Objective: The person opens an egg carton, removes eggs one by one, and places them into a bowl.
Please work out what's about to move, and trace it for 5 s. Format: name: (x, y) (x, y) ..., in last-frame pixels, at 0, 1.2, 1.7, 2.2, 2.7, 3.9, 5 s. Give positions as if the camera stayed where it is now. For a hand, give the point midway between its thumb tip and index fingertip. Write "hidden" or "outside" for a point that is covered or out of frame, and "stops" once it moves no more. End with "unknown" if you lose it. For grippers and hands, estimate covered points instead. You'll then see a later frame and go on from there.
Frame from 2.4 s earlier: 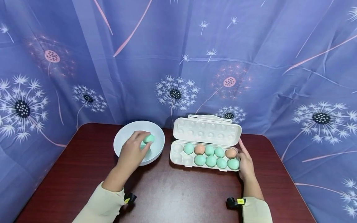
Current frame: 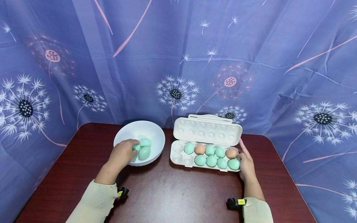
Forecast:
left hand: (139, 147) (142, 141) (152, 139) (167, 139) (184, 143) (194, 148) (193, 148)

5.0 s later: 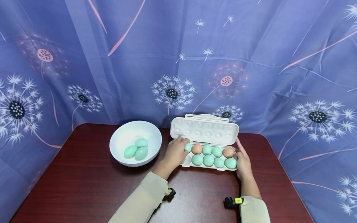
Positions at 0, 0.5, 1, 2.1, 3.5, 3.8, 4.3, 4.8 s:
mint green egg: (187, 148) (187, 145) (182, 142) (152, 134) (150, 146) stops
left hand: (190, 147) (191, 146) (186, 142) (157, 134) (153, 145) stops

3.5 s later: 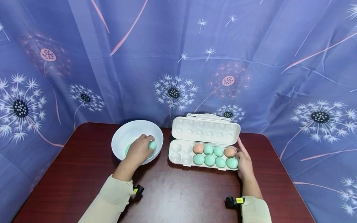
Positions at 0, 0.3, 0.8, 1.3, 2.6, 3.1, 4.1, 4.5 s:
left hand: (155, 145) (155, 145) (155, 146) (155, 146) (159, 136) (173, 142) (199, 154) (204, 157)

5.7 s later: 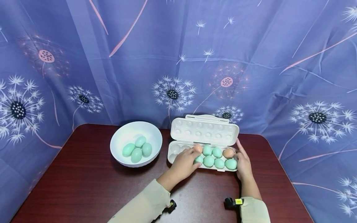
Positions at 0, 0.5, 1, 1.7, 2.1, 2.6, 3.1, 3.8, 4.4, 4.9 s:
mint green egg: (199, 160) (199, 159) (198, 156) (186, 150) (175, 149) (163, 142) (151, 139) (144, 149) (144, 153) (145, 154)
left hand: (203, 158) (203, 158) (203, 155) (189, 148) (180, 147) (167, 140) (155, 137) (147, 149) (148, 154) (148, 156)

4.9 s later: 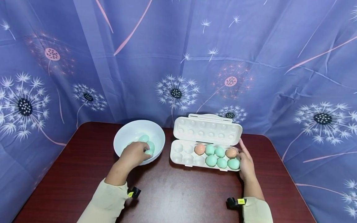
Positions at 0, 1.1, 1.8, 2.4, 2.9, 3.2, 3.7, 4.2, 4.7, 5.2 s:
left hand: (151, 155) (150, 153) (151, 149) (159, 139) (176, 141) (184, 144) (193, 147) (199, 148) (203, 147) (204, 149)

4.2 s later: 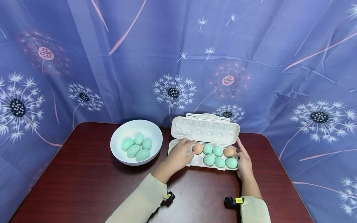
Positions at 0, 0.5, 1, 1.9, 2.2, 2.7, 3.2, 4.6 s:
brown egg: (197, 149) (198, 149) (198, 148) (198, 148) (198, 148) (194, 144) (183, 139) (153, 134)
left hand: (197, 147) (201, 147) (201, 148) (202, 149) (202, 148) (197, 144) (187, 139) (156, 133)

